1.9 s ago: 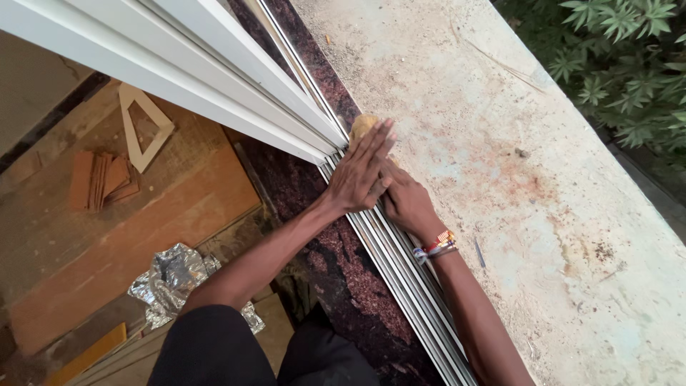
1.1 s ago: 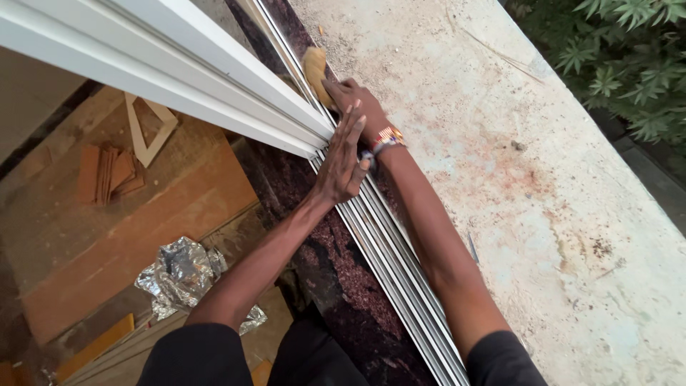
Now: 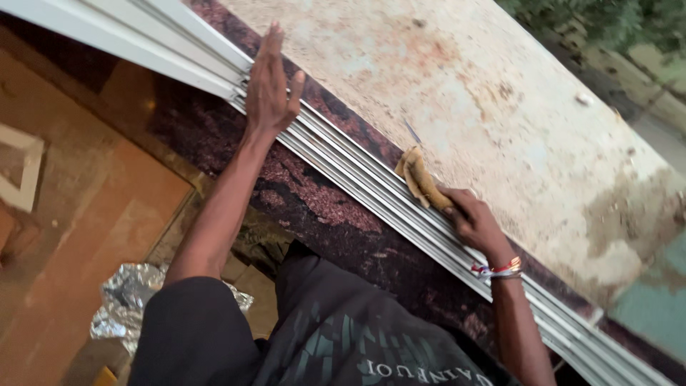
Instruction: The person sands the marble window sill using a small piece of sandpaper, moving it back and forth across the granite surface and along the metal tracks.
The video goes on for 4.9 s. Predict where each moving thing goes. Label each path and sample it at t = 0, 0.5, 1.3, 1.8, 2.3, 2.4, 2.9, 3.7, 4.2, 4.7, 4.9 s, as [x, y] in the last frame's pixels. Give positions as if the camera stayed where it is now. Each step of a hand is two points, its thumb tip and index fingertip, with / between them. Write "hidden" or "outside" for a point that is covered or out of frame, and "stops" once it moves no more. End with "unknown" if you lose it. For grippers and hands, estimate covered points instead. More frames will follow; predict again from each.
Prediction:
tan folded sandpaper cloth: [422, 182] [359, 129] [569, 294] [559, 288] [452, 202] [435, 187] [405, 165] [356, 114] [410, 160] [416, 189] [352, 205]
left hand: [298, 72]/[275, 30] [335, 98]/[313, 55] [346, 109]/[327, 78] [369, 159]/[359, 122] [367, 154]/[364, 122] [369, 156]/[367, 123] [393, 182]/[390, 146] [386, 185]/[367, 134] [326, 153]/[293, 113] [301, 164]/[274, 133] [285, 165]/[251, 144]
right hand: [447, 209]/[439, 187] [382, 166]/[368, 127] [590, 314]/[589, 306] [570, 296]/[578, 291] [454, 207]/[463, 206] [426, 194]/[440, 190] [416, 191]/[418, 165] [373, 142]/[375, 130] [427, 188]/[430, 167] [443, 221]/[438, 201] [394, 222]/[378, 209]

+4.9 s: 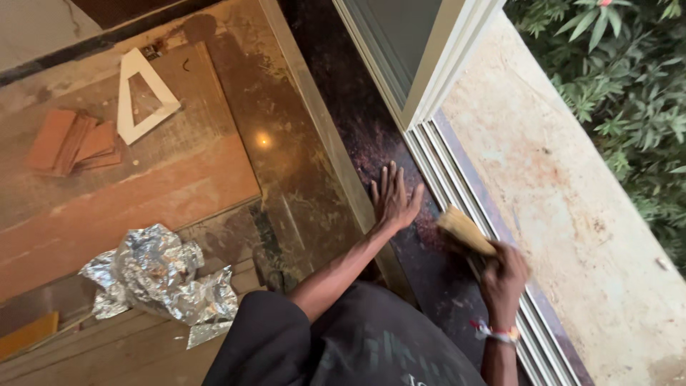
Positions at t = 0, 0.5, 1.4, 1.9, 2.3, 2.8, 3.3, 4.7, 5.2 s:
tan folded sandpaper cloth: [465, 233] [428, 220] [426, 231] [416, 206] [427, 250] [404, 184] [412, 233] [390, 170] [389, 159]
left hand: [421, 184]/[399, 161] [418, 233]/[415, 207] [423, 250]/[425, 223] [410, 213]/[409, 188] [410, 255]/[419, 239] [385, 189]/[392, 173] [391, 239]/[400, 223] [373, 180]/[377, 163] [373, 168]/[376, 149]
right hand: [496, 261]/[489, 243] [445, 238]/[448, 209] [438, 244]/[433, 217] [428, 220]/[425, 192] [452, 278]/[445, 243] [422, 200]/[415, 179] [436, 253]/[425, 229] [405, 187]/[400, 165] [406, 174]/[401, 156]

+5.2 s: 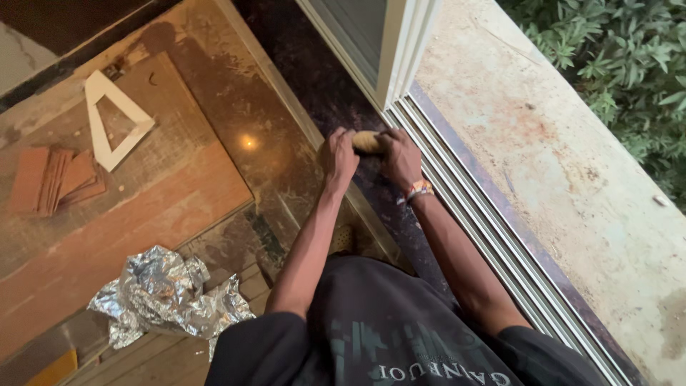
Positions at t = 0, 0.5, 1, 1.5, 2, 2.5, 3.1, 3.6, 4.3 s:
tan folded sandpaper cloth: [367, 142] [372, 145] [368, 131] [376, 163] [372, 119] [380, 160] [364, 140] [365, 128] [348, 100]
left hand: [352, 153]/[351, 134] [360, 153]/[360, 140] [358, 133]/[358, 124] [362, 168]/[369, 150] [365, 121]/[370, 103] [364, 153]/[380, 145] [366, 152]/[354, 131] [386, 153]/[382, 126] [364, 121]/[367, 88]
right hand: [385, 155]/[377, 137] [386, 156]/[377, 139] [379, 150]/[377, 125] [396, 184]/[386, 158] [378, 142]/[379, 123] [395, 187]/[392, 163] [379, 181]/[384, 157] [380, 195]/[387, 174] [498, 222]/[528, 207]

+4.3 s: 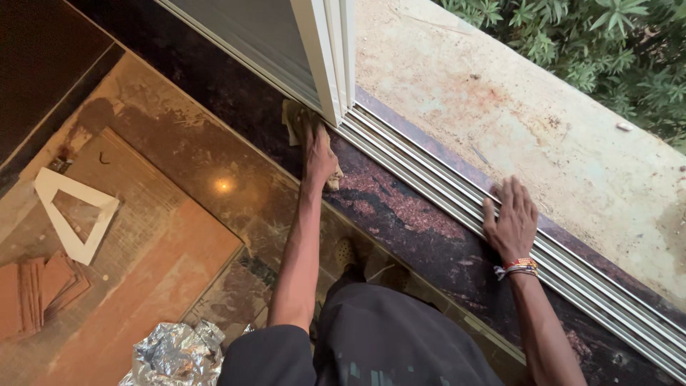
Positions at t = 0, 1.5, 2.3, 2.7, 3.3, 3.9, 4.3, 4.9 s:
tan folded sandpaper cloth: [302, 129] [326, 150] [347, 172] [338, 155] [351, 166] [342, 154] [365, 172] [369, 171]
left hand: [325, 143]/[316, 112] [341, 165]/[342, 136] [359, 196]/[356, 156] [349, 178]/[348, 143] [366, 187]/[363, 151] [360, 175]/[358, 145] [377, 195]/[375, 166] [385, 192]/[384, 163]
right hand: [486, 202]/[509, 178] [490, 247]/[514, 209] [489, 249]/[514, 216] [480, 242]/[507, 202] [445, 223]/[471, 173] [445, 223]/[471, 173] [445, 223]/[471, 175] [448, 217]/[467, 172]

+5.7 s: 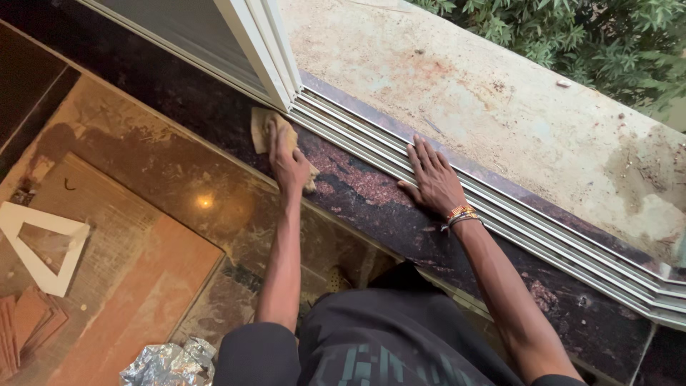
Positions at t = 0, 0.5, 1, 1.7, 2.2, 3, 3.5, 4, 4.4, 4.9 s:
tan folded sandpaper cloth: [271, 134] [345, 164] [266, 127] [318, 150] [277, 136] [265, 129] [322, 153] [289, 141] [305, 144] [373, 193]
left hand: [290, 150]/[284, 123] [357, 187]/[358, 157] [286, 143]/[276, 114] [329, 171]/[327, 139] [297, 154]/[287, 124] [284, 148]/[274, 116] [334, 174]/[336, 143] [300, 161]/[302, 130] [312, 162]/[316, 134] [374, 190]/[372, 167]

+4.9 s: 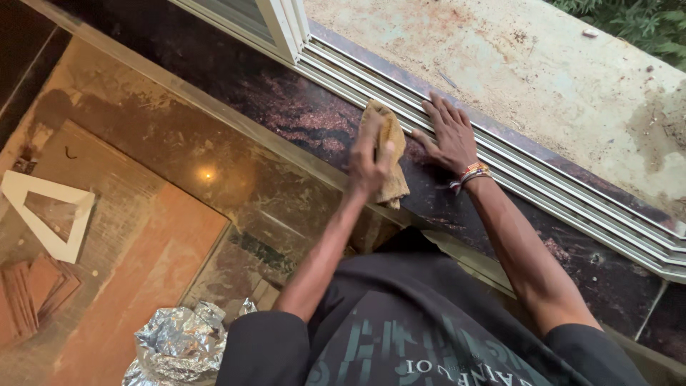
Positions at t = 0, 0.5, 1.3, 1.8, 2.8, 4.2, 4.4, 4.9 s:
tan folded sandpaper cloth: [386, 148] [358, 128] [383, 142] [368, 139] [358, 135] [382, 145] [367, 131] [396, 158]
left hand: [388, 145]/[385, 121] [335, 106]/[338, 82] [331, 103]/[334, 81] stops
right hand: [410, 139]/[424, 103] [357, 150]/[366, 114] [382, 163]/[388, 130] [373, 163]/[372, 131] [367, 157]/[363, 128] [390, 163]/[386, 136] [378, 152]/[371, 121] [406, 179]/[398, 153]

